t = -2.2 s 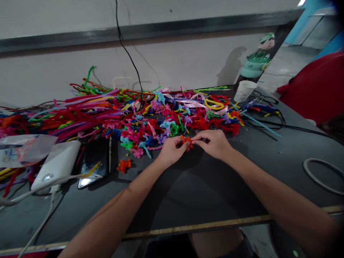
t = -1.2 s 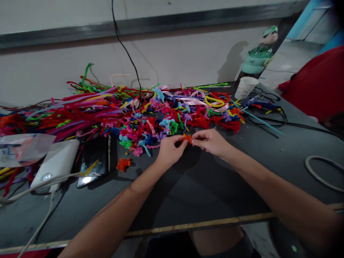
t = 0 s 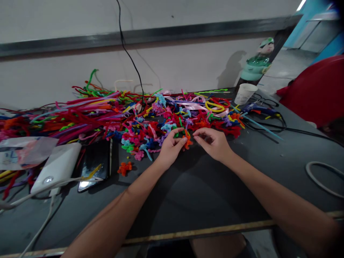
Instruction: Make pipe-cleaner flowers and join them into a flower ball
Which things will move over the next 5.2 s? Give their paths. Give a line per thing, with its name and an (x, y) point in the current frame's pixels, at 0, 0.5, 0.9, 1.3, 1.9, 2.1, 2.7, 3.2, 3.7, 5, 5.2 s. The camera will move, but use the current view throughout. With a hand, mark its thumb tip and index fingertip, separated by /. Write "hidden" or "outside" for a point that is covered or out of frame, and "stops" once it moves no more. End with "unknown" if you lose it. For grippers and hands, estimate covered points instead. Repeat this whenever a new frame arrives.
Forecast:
orange pipe-cleaner flower: (188, 140) (191, 147) (191, 143) (190, 144) (191, 142) (190, 143) (193, 134) (190, 137) (191, 138) (189, 140) (189, 140)
left hand: (189, 139)/(186, 130) (192, 146)/(191, 144) (193, 146)/(191, 142) (194, 146)/(191, 144) (193, 143)/(191, 143) (193, 144)/(191, 143) (185, 137)/(187, 131) (191, 143)/(187, 134) (190, 143)/(190, 135) (188, 145)/(191, 140) (187, 144)/(190, 144)
right hand: (197, 138)/(193, 134) (198, 141)/(192, 142) (198, 142)/(187, 139) (197, 142)/(192, 143) (197, 142)/(191, 141) (195, 144)/(191, 144) (192, 141)/(189, 147) (194, 146)/(191, 149) (194, 144)/(193, 150) (193, 144)/(191, 147) (193, 145)/(191, 148)

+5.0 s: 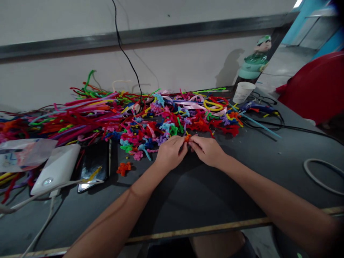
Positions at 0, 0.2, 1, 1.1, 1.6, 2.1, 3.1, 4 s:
left hand: (186, 145)/(190, 140) (185, 144)/(188, 144) (186, 142)/(188, 147) (186, 143)/(189, 145) (185, 142)/(184, 150) (185, 144)/(185, 148) (183, 143)/(189, 133) (182, 144)/(186, 139)
right hand: (191, 143)/(189, 147) (191, 144)/(189, 147) (190, 142)/(191, 149) (190, 142)/(191, 148) (190, 147)/(192, 153) (188, 148)/(192, 156) (209, 124)/(194, 122) (210, 121)/(205, 113)

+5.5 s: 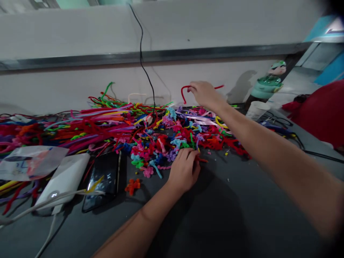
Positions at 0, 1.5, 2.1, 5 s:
red pipe cleaner: (200, 87) (214, 159) (207, 158) (201, 156)
left hand: (197, 161)/(201, 154) (203, 158)/(204, 165) (208, 166)/(209, 159) unknown
right hand: (188, 89)/(188, 92) (214, 157)/(207, 152) (210, 164)/(208, 170) (205, 158)/(205, 162)

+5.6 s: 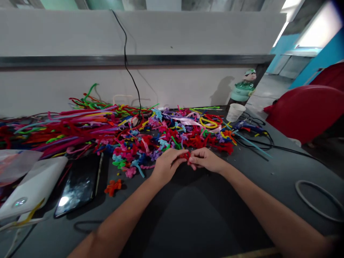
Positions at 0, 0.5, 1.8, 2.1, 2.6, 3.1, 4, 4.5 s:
left hand: (185, 159)/(188, 152) (186, 162)/(192, 157) (184, 162)/(186, 162) (185, 157)/(183, 164) (186, 160)/(185, 160) (186, 157)/(188, 156) (185, 156)/(184, 158) (183, 153)/(182, 158)
right hand: (188, 160)/(189, 166) (189, 166)/(193, 168) (189, 163)/(188, 164) (191, 160)/(186, 158) (191, 159)/(187, 159) (194, 156)/(190, 154) (188, 159)/(187, 162) (203, 145)/(199, 142)

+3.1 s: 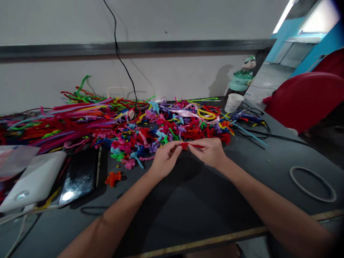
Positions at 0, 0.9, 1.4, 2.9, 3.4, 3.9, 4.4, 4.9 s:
red pipe cleaner: (185, 145) (182, 146) (184, 141) (186, 146) (183, 144) (186, 145) (185, 154) (186, 157)
left hand: (182, 147)/(184, 147) (181, 146)/(181, 148) (179, 143)/(179, 149) (187, 150)/(186, 149) (183, 147)/(183, 151) (185, 148)/(184, 148) (182, 151)/(189, 149) (179, 159)/(187, 157)
right hand: (191, 146)/(186, 145) (184, 149)/(184, 153) (199, 135)/(196, 132) (187, 145)/(186, 146) (188, 149)/(184, 148) (188, 149)/(188, 151) (186, 156)/(189, 158) (186, 159)/(189, 160)

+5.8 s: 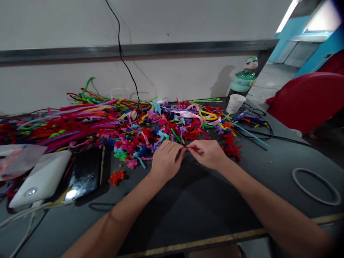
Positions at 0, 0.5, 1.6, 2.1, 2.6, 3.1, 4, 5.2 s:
left hand: (184, 152)/(184, 152) (181, 149)/(183, 146) (181, 148)/(180, 154) (184, 150)/(186, 151) (184, 148)/(184, 152) (186, 149)/(186, 151) (180, 146)/(184, 140) (183, 147)/(186, 148)
right hand: (189, 149)/(188, 149) (190, 150)/(189, 149) (186, 153)/(184, 154) (188, 151)/(186, 153) (194, 143)/(192, 142) (188, 147)/(186, 146) (187, 150)/(186, 151) (191, 153)/(189, 151)

